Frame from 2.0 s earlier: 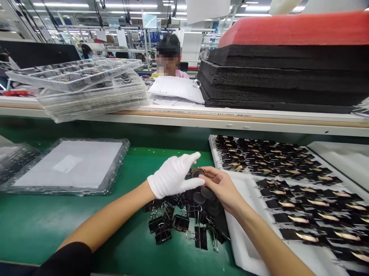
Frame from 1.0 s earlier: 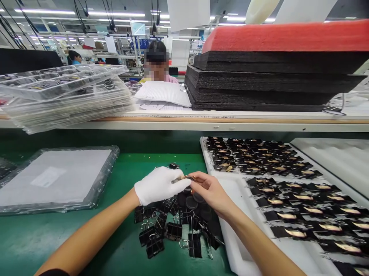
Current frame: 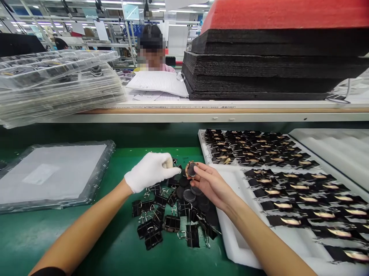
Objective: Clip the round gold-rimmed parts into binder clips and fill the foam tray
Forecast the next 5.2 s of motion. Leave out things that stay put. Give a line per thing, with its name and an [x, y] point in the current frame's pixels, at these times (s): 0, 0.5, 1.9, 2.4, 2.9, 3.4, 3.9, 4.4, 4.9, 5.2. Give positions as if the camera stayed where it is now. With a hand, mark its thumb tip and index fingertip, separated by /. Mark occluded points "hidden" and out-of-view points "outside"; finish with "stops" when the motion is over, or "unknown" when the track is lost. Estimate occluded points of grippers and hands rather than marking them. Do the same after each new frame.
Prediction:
round gold-rimmed part with black pad: [191, 170] [193, 173] [191, 179] [192, 179] [193, 178] [192, 177] [201, 162] [207, 159] [205, 163] [195, 177]
black binder clip: [176, 170] [185, 169] [185, 173] [183, 172] [184, 171] [185, 168] [194, 167] [203, 168] [204, 174] [198, 188]
black binder clip: hidden hidden hidden hidden hidden hidden hidden hidden [171, 175] [186, 166]
left hand: [180, 170]/[165, 172] [184, 167]/[175, 173] [187, 175]/[169, 185] [185, 174]/[165, 184] [186, 174]/[166, 185] [185, 171]/[166, 183] [191, 175]/[177, 186] [186, 176]/[171, 181] [173, 169]/[158, 173] [177, 158]/[168, 172]
right hand: [192, 166]/[188, 169] [196, 170]/[191, 170] [192, 180]/[189, 174] [194, 179]/[188, 174] [195, 179]/[190, 173] [195, 176]/[191, 171] [202, 162]/[200, 161] [211, 157]/[203, 158] [207, 159]/[201, 160] [195, 173]/[191, 173]

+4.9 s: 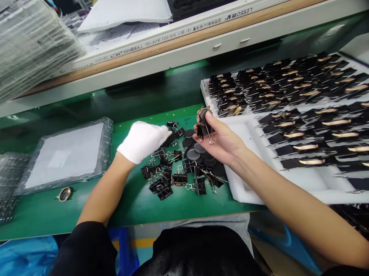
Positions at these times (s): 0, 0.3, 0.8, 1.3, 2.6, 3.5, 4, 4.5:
round gold-rimmed part with black pad: [204, 117] [191, 135] [190, 139] [196, 136] [188, 129] [231, 161] [335, 171] [332, 168]
black binder clip: [203, 130] [195, 146] hidden hidden [200, 125] [244, 162] [365, 171] hidden
black binder clip: [170, 139] [181, 126] [182, 131] [181, 133] [178, 130] [213, 159] [308, 171] [308, 169]
left hand: [170, 132]/[156, 140] [168, 119]/[162, 136] [179, 134]/[160, 146] [173, 127]/[156, 145] [177, 130]/[166, 140] [179, 158]/[188, 140] unknown
right hand: [204, 111]/[199, 115] [189, 130]/[187, 132] [185, 143]/[185, 138] [189, 141]/[191, 135] [197, 130]/[204, 91] [235, 163]/[229, 159] [328, 173]/[320, 170] [311, 176]/[313, 160]

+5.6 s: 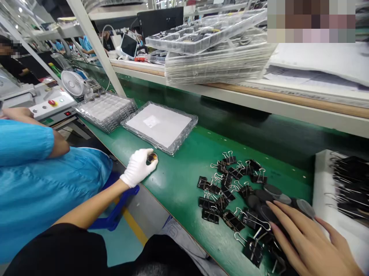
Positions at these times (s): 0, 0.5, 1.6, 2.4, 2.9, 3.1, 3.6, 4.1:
round gold-rimmed part: [152, 158] [228, 188] [256, 159] [268, 176] [280, 188] [292, 190] [288, 189] outside
black round pad: hidden [271, 206] [261, 172] [250, 174] [254, 177] [260, 179] [258, 180] [301, 175]
left hand: [156, 159]/[153, 151] [224, 179]/[230, 159] [241, 176]/[252, 152] [244, 183]/[259, 153] [257, 183]/[256, 172] [260, 183]/[258, 172] [254, 180]/[258, 161] [268, 163]/[244, 155]
right hand: [277, 229]/[266, 204] [279, 210]/[268, 201] [267, 173]/[265, 168] [259, 187]/[251, 175] [258, 186]/[260, 178] [264, 186]/[266, 180] [258, 184]/[258, 175] [307, 175]/[301, 171]

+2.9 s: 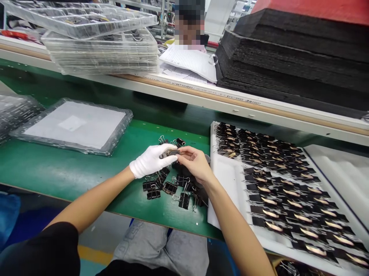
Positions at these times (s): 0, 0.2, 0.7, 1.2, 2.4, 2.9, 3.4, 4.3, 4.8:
round gold-rimmed part: [172, 153] [174, 151] [174, 153] [194, 141] [195, 145] [209, 139] [217, 137] [219, 139] [207, 141]
black round pad: [173, 153] [175, 152] [175, 153] [194, 141] [196, 146] [210, 140] [217, 138] [220, 139] [208, 142]
black binder clip: hidden hidden hidden hidden [187, 139] [197, 139] [199, 138] [214, 147] [206, 149]
left hand: [175, 156]/[176, 149] [176, 155]/[176, 148] [173, 155]/[173, 140] [183, 140]/[170, 138] [190, 143]/[173, 141] [193, 151]/[180, 141] [195, 146]/[176, 143] [189, 143]/[178, 141] [186, 148]/[177, 148]
right hand: [173, 157]/[177, 152] [176, 156]/[179, 151] [174, 156]/[174, 150] [194, 141]/[195, 139] [195, 145]/[195, 141] [208, 139]/[208, 137] [217, 137]/[217, 134] [222, 134]/[217, 137] [210, 137]/[208, 139]

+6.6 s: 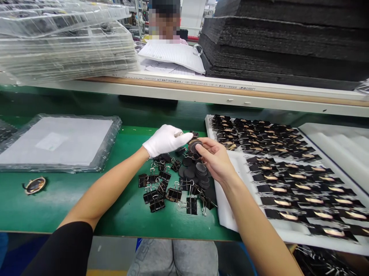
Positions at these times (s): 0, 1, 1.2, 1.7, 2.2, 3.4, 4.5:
round gold-rimmed part: [196, 147] [204, 144] [201, 142] [202, 150] [208, 156] hidden hidden
black round pad: [196, 147] [203, 146] [201, 142] [201, 153] hidden hidden hidden
black binder clip: [204, 151] [213, 147] [210, 144] [210, 154] [216, 159] hidden hidden
black binder clip: [193, 137] [194, 141] [191, 141] [194, 151] [200, 155] hidden hidden
round gold-rimmed part: [35, 186] [35, 186] [35, 186] [35, 186] [35, 186] [35, 186] [84, 193]
left hand: [192, 134]/[173, 142] [192, 126]/[185, 145] [198, 133]/[186, 146] [197, 145]/[190, 147] unknown
right hand: [194, 144]/[194, 142] [200, 148]/[200, 144] [197, 150]/[201, 132] [196, 156]/[196, 152] [211, 160]/[209, 157] [188, 164]/[184, 156] [191, 169]/[186, 165]

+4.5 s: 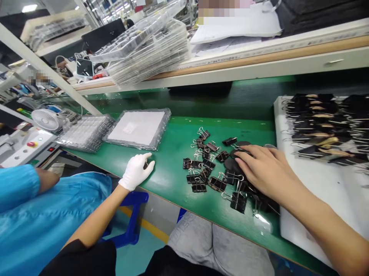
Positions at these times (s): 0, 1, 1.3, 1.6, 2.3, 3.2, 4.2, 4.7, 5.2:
round gold-rimmed part: [146, 162] [221, 114] [231, 135] [239, 141] [241, 144] [239, 149] [264, 134] [270, 132] [268, 136]
black round pad: hidden [242, 149] [246, 142] [241, 144] [243, 145] [243, 151] [266, 136] [272, 134] [271, 137]
black binder clip: hidden hidden hidden [203, 131] [206, 134] [226, 139] [245, 136] [257, 137] [262, 145]
left hand: [152, 162]/[151, 156] [221, 118]/[231, 108] [224, 138]/[247, 130] [236, 149]/[257, 139] [210, 128]/[202, 130] [239, 145]/[214, 148] [241, 140]/[218, 148] [240, 132]/[227, 147] [223, 149]/[214, 145]
right hand: [241, 159]/[236, 155] [237, 148]/[239, 152] [241, 141]/[253, 140] [239, 144]/[246, 142] [243, 141]/[244, 139] [242, 148]/[240, 145] [266, 131]/[261, 135] [276, 129]/[269, 132] [275, 127]/[267, 133]

